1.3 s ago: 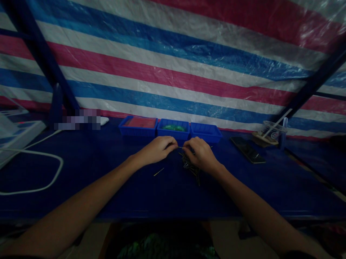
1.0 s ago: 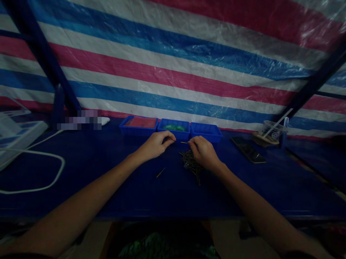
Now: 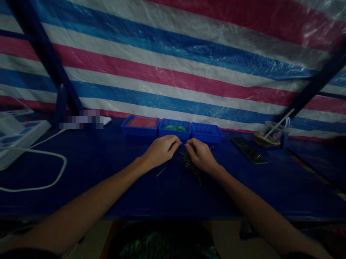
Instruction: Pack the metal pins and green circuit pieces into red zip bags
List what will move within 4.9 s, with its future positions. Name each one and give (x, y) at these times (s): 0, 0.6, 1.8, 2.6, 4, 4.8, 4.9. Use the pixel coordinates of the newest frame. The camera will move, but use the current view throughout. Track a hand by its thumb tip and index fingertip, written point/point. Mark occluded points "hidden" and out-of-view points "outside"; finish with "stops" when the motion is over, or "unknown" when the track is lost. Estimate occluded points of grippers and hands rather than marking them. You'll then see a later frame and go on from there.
metal pin: hidden hidden (183, 147) (213, 132) hidden hidden hidden
left hand: (180, 143)/(180, 147) (177, 152)/(176, 153) (179, 143)/(176, 151) (178, 151)/(179, 153) (179, 146)/(183, 146) (179, 143)/(185, 142) (179, 144)/(185, 143)
right hand: (186, 146)/(186, 149) (201, 136)/(202, 132) (185, 149)/(184, 147) (210, 133)/(210, 132) (187, 147)/(186, 147) stops

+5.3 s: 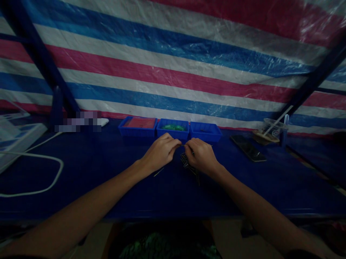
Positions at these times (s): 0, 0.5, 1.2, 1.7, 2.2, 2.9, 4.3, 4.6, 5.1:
metal pin: hidden hidden hidden hidden (180, 148) (180, 143) (183, 144) (210, 125) hidden
left hand: (178, 146)/(182, 146) (179, 147)/(181, 144) (175, 152)/(173, 154) (173, 148)/(173, 151) (176, 148)/(176, 151) (176, 143)/(175, 147) (178, 144)/(178, 149) (177, 163)/(179, 163) (176, 145)/(172, 151)
right hand: (186, 146)/(187, 151) (190, 142)/(191, 149) (190, 148)/(189, 150) (183, 152)/(182, 149) (184, 152)/(183, 152) (184, 148)/(182, 143) (188, 145)/(186, 148) (208, 131)/(209, 128) (179, 155)/(178, 151)

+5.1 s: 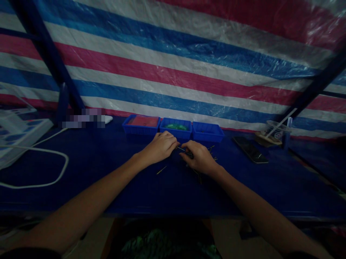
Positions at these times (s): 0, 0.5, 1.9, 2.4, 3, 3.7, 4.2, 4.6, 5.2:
metal pin: (161, 170) (161, 170) (185, 145) (183, 145) (184, 144) (184, 146) (214, 123) hidden hidden
left hand: (179, 144)/(174, 149) (180, 144)/(178, 149) (178, 145)/(178, 147) (180, 146)/(181, 147) (180, 145)/(179, 147) (181, 144)/(178, 150) (181, 152)/(180, 150) (178, 146)/(178, 149) (182, 144)/(181, 148)
right hand: (181, 154)/(180, 150) (186, 147)/(186, 148) (185, 149)/(184, 147) (187, 146)/(186, 149) (187, 145)/(187, 148) (187, 147)/(186, 148) (215, 126)/(214, 124) (185, 150)/(186, 148) (188, 146)/(187, 145)

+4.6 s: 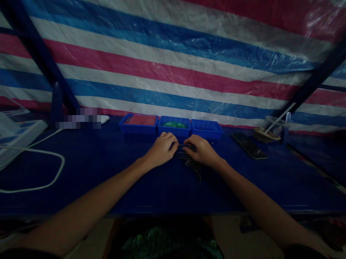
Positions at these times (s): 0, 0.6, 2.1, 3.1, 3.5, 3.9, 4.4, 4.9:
pile of metal pins: (193, 162) (193, 162) (192, 156) (171, 154) (172, 156) (169, 156) (174, 158) (174, 158)
left hand: (177, 144)/(177, 147) (181, 142)/(180, 146) (190, 162)/(193, 149) (160, 149)/(164, 146) (162, 150)/(164, 151) (162, 148)/(162, 149) (170, 144)/(170, 144) (169, 144)/(169, 145)
right hand: (184, 148)/(185, 146) (186, 144)/(186, 143) (190, 173)/(184, 141) (169, 166)/(169, 141) (170, 164)/(169, 142) (171, 161)/(169, 143) (178, 144)/(176, 144) (182, 139)/(180, 139)

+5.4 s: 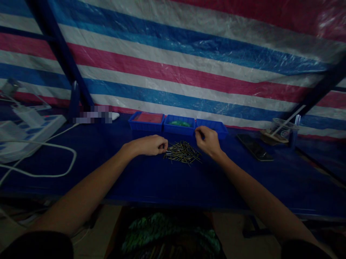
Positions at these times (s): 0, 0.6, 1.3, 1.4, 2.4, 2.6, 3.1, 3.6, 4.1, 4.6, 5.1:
metal pin: hidden (176, 142) (180, 140) (179, 139) (180, 137) (209, 119) hidden hidden hidden hidden hidden
left hand: (163, 152)/(164, 153) (172, 142)/(172, 144) (174, 139)/(175, 142) (174, 139)/(174, 142) (174, 140)/(174, 142) (161, 152)/(161, 148) (176, 144)/(176, 146) (177, 144)/(177, 147) (177, 140)/(179, 140) (164, 149)/(166, 149) (163, 149)/(164, 151)
right hand: (199, 133)/(196, 136) (182, 147)/(179, 143) (182, 143)/(182, 142) (183, 142)/(182, 142) (187, 137)/(188, 139) (211, 122)/(212, 124) (180, 146)/(180, 145) (183, 144)/(182, 144) (185, 141)/(185, 144) (208, 126)/(212, 122) (182, 145)/(183, 138)

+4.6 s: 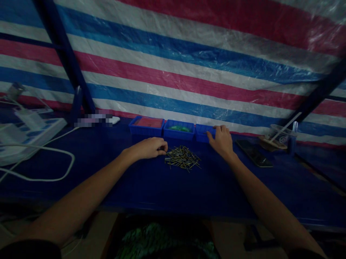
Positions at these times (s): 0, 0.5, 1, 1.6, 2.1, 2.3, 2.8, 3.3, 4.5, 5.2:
metal pin: hidden hidden (174, 148) (178, 148) (178, 147) (201, 129) hidden hidden hidden hidden
left hand: (164, 153)/(165, 153) (163, 154)/(163, 155) (170, 146)/(168, 150) (176, 146)/(175, 149) (176, 145)/(172, 150) (169, 148)/(167, 149) (162, 152)/(163, 152) (173, 145)/(175, 149) (174, 149)/(175, 150) (177, 143)/(177, 146)
right hand: (207, 131)/(212, 127) (182, 150)/(183, 143) (179, 154)/(178, 149) (179, 151)/(181, 154) (180, 150)/(179, 149) (200, 133)/(199, 133) (191, 142)/(191, 138) (181, 153)/(181, 149) (191, 144)/(191, 139) (184, 148)/(183, 147)

